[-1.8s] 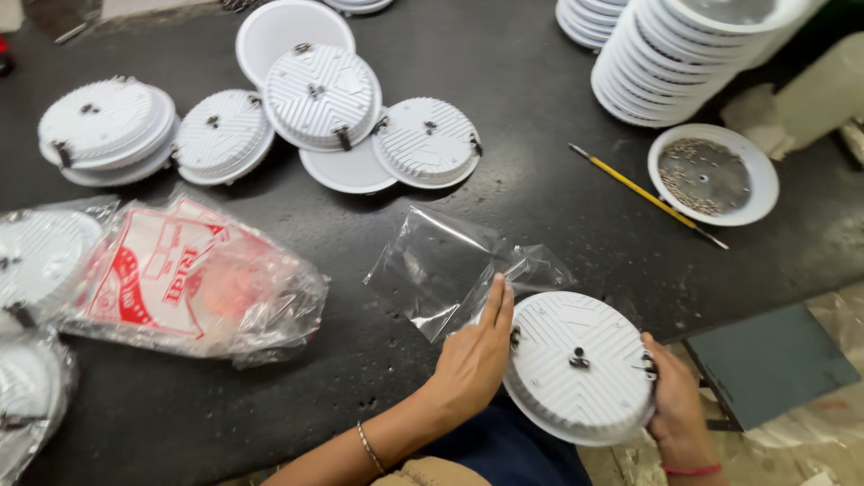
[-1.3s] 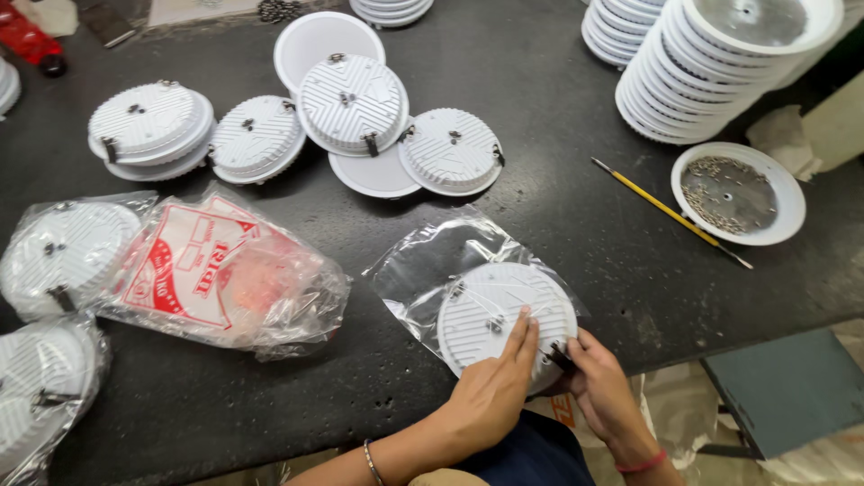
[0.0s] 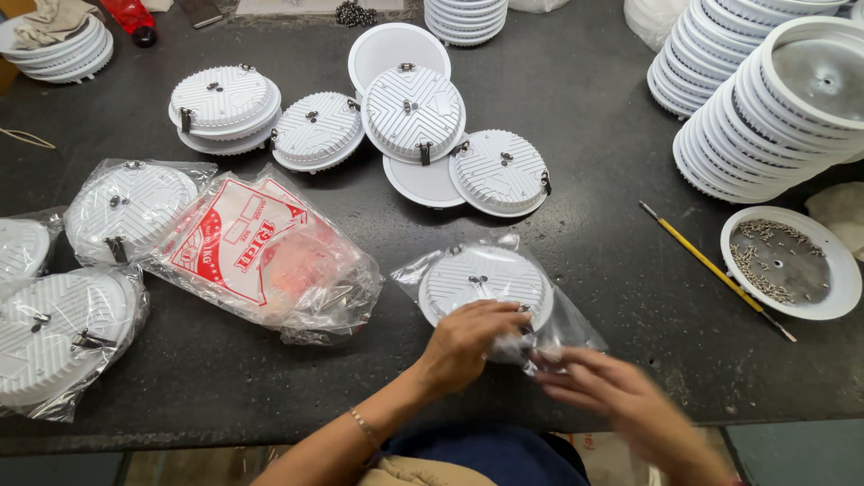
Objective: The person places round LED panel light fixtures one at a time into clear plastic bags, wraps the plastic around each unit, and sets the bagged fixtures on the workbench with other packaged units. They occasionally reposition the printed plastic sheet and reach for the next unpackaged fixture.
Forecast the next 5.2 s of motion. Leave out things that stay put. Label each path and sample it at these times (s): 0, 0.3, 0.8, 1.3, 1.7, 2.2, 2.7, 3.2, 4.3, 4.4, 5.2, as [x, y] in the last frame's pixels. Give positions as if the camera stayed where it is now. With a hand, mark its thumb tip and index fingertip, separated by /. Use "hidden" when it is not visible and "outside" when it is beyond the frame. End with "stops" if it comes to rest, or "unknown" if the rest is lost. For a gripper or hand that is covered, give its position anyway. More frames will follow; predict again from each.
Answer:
round white LED panel light: [485, 293] [504, 373] [482, 378] [492, 383] [492, 386] [487, 382] [449, 346] [188, 309] [10, 279] stops
clear plastic bag: [497, 300] [501, 348] [479, 367] [494, 370] [491, 373] [482, 376] [446, 342] [188, 309] [10, 279] stops
red-printed plastic packet of bags: [267, 257] [267, 257] [267, 257] [267, 257] [267, 257] [267, 257] [267, 257] [267, 257] [227, 252] [227, 251] [222, 258]
clear plastic bag: hidden hidden hidden hidden hidden hidden hidden hidden hidden [267, 284] [352, 264]
left hand: [501, 331]/[518, 331] [433, 283]/[471, 319] [450, 339]/[449, 324] [476, 329]/[463, 305] [476, 335]/[459, 299] [446, 340]/[463, 331] [358, 361]/[349, 295] outside/[21, 330] [200, 276]/[183, 237] [218, 277]/[207, 242] [233, 254]/[226, 235]
right hand: [588, 366]/[563, 360] [571, 307]/[549, 300] [485, 343]/[470, 331] [488, 322]/[480, 327] [491, 325]/[481, 337] [486, 314]/[474, 329] [446, 309]/[439, 294] [278, 263]/[273, 266] [266, 272]/[290, 259] [277, 262]/[289, 261] [420, 257]/[420, 264]

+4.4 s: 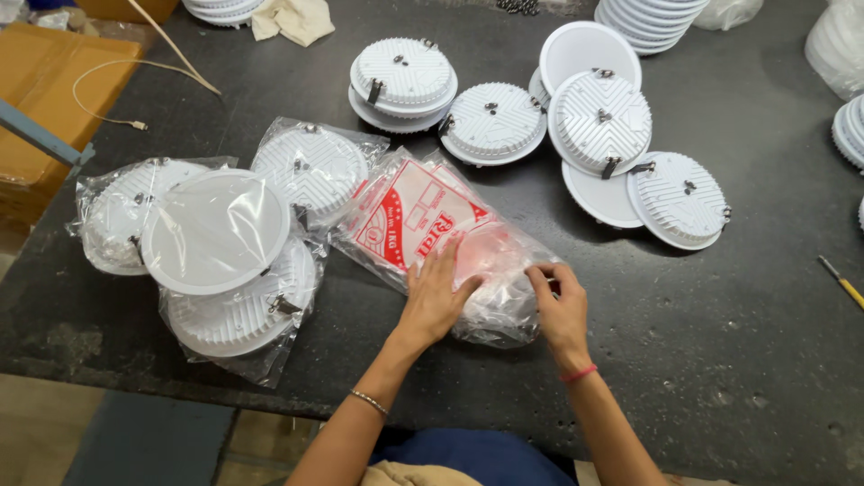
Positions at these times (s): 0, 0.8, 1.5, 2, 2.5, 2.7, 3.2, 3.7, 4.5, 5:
clear plastic bag: [510, 290] [627, 292] [784, 361] [799, 388] [815, 390] [800, 389] [793, 391] [799, 397] outside outside
left hand: [482, 279]/[454, 237] [539, 267]/[494, 237] [793, 314]/[782, 312] [818, 313]/[821, 301] [772, 310]/[784, 304] [769, 317]/[766, 315] [779, 375]/[759, 370] [774, 350]/[752, 381] [810, 368]/[863, 302] outside
right hand: [531, 272]/[534, 271] [717, 301]/[705, 306] [823, 377]/[820, 337] [819, 325]/[829, 302] outside/[863, 326] outside/[837, 344] outside/[826, 318] [844, 301]/[817, 303] outside [808, 386]/[827, 351]

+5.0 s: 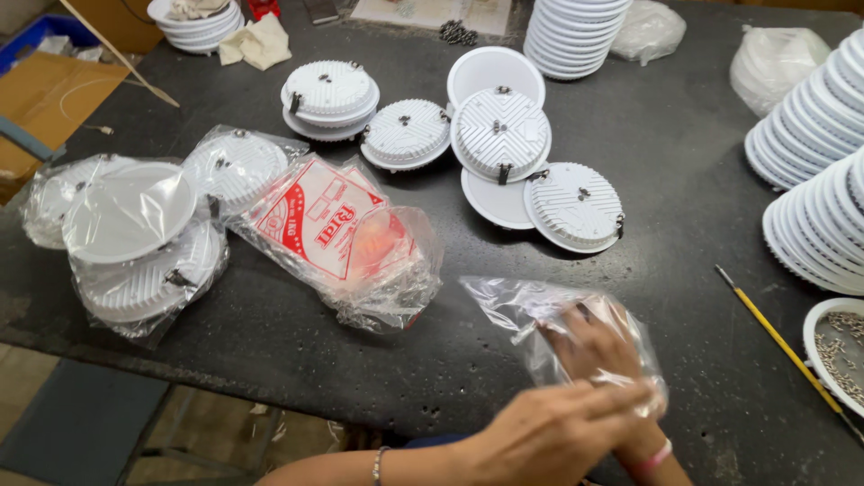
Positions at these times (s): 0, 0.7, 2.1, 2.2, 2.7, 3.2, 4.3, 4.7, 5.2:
round white LED panel light: [574, 207] [574, 207] [635, 255] [623, 301] [548, 372] [521, 354] [518, 362] [507, 366] [529, 360]
clear plastic bag: [567, 331] [418, 240] [430, 268] [430, 274] [456, 318] [477, 331] [543, 377] [538, 376] [562, 336]
left hand: [608, 432]/[644, 407] [410, 328]/[419, 301] [471, 276]/[490, 246] [479, 282]/[496, 248] [522, 358]/[544, 307] [537, 373]/[574, 323] [575, 303]/[579, 265] [580, 348]/[565, 323] [508, 285]/[498, 293]
right hand: [539, 339]/[537, 300] [384, 286]/[375, 253] [689, 212]/[692, 205] [680, 245]/[671, 242] [608, 328]/[592, 325] [588, 332]/[570, 327] [580, 361]/[572, 341] [602, 393]/[590, 391] [611, 350]/[586, 334]

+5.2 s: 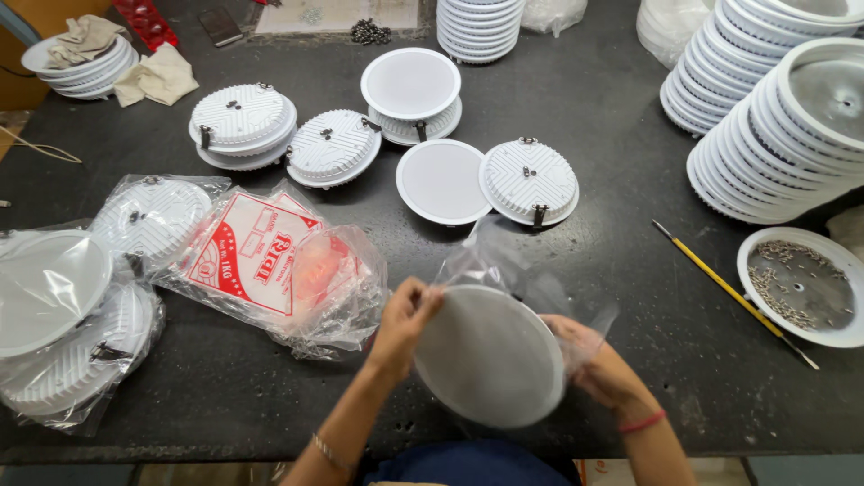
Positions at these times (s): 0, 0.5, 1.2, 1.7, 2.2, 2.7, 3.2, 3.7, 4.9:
round white LED panel light: [489, 355] [473, 388] [473, 390] [473, 389] [474, 394] [475, 398] [487, 395] [380, 340] [31, 286]
clear plastic bag: [506, 331] [487, 371] [486, 380] [480, 380] [481, 384] [477, 390] [486, 392] [379, 338] [31, 286]
left hand: [442, 293]/[436, 302] [442, 330]/[441, 326] [493, 381]/[497, 341] [518, 433]/[523, 366] [504, 365]/[482, 359] [482, 342]/[485, 334] [428, 363]/[452, 345] [210, 411]/[243, 351] [85, 306]/[64, 273]
right hand: [555, 335]/[532, 322] [487, 341]/[466, 333] [489, 321]/[479, 330] [491, 318]/[480, 330] [492, 322]/[483, 336] [486, 325]/[467, 328] [491, 336]/[483, 331] [360, 301]/[359, 271] [279, 278]/[275, 259]

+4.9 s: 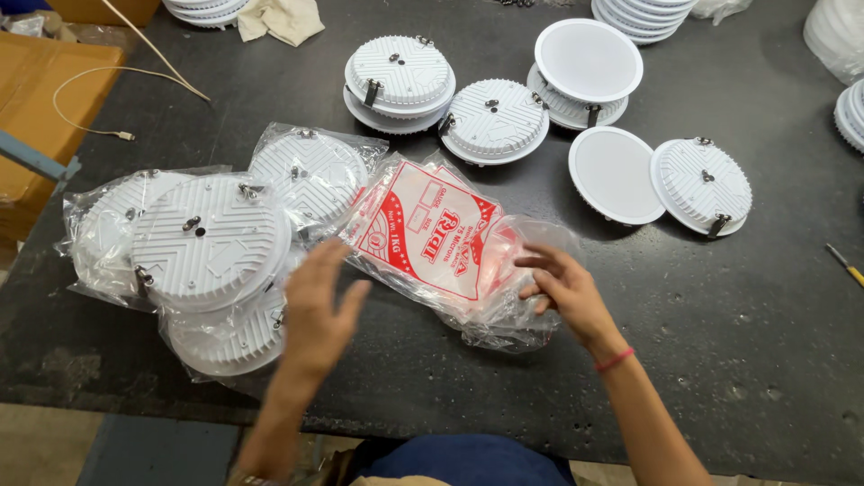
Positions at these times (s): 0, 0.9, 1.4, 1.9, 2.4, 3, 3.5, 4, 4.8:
red-printed plastic packet of bags: [445, 247] [446, 246] [445, 246] [454, 248] [455, 252] [478, 258] [515, 268] [549, 282] [564, 277]
left hand: [364, 286]/[347, 248] [448, 243]/[423, 203] [445, 242]/[418, 205] [463, 244]/[432, 204] [478, 254]/[443, 210] [602, 333]/[600, 308] [619, 334]/[625, 324] [635, 347]/[638, 333] [652, 325]/[619, 291]
right hand: [538, 274]/[528, 252] [468, 264]/[476, 229] [480, 262]/[481, 264] [479, 287]/[492, 243] [544, 276]/[544, 262] [584, 266]/[574, 270] [630, 324]/[627, 313] [636, 322]/[629, 311] [672, 299]/[658, 300]

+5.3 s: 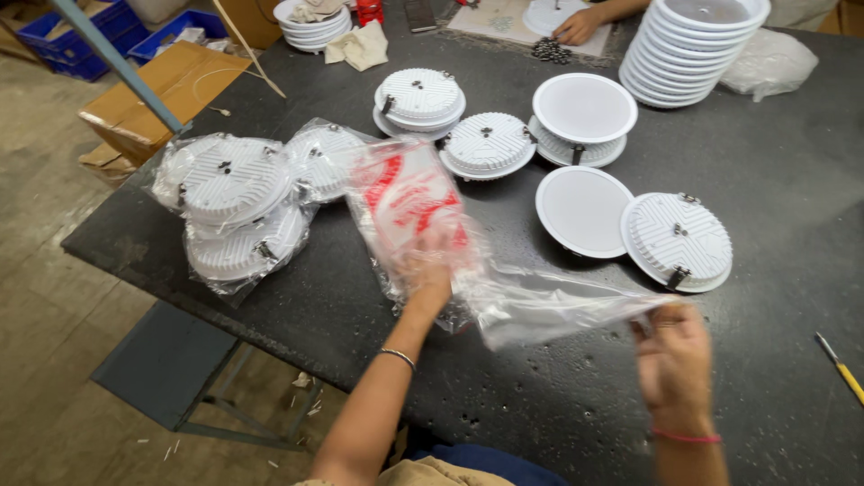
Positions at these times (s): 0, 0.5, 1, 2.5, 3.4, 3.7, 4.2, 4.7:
red-printed plastic packet of bags: [416, 223] [433, 228] [428, 221] stops
clear plastic bag: [553, 304] [605, 393] [572, 359] [579, 362] [603, 374] [604, 357] [660, 318] [600, 284]
left hand: [471, 249]/[446, 211] [486, 252]/[450, 212] [517, 253]/[525, 271] [550, 280]/[546, 281] [552, 297]/[524, 336] [532, 320]/[562, 311] [588, 386]/[651, 337] [605, 434]/[669, 397]
right hand: [664, 303]/[658, 298] [714, 310]/[707, 312] [666, 291]/[663, 293] [656, 310]/[652, 311] [666, 298]/[654, 294] [672, 304]/[663, 292] [615, 349]/[628, 291] [555, 297]/[603, 252]

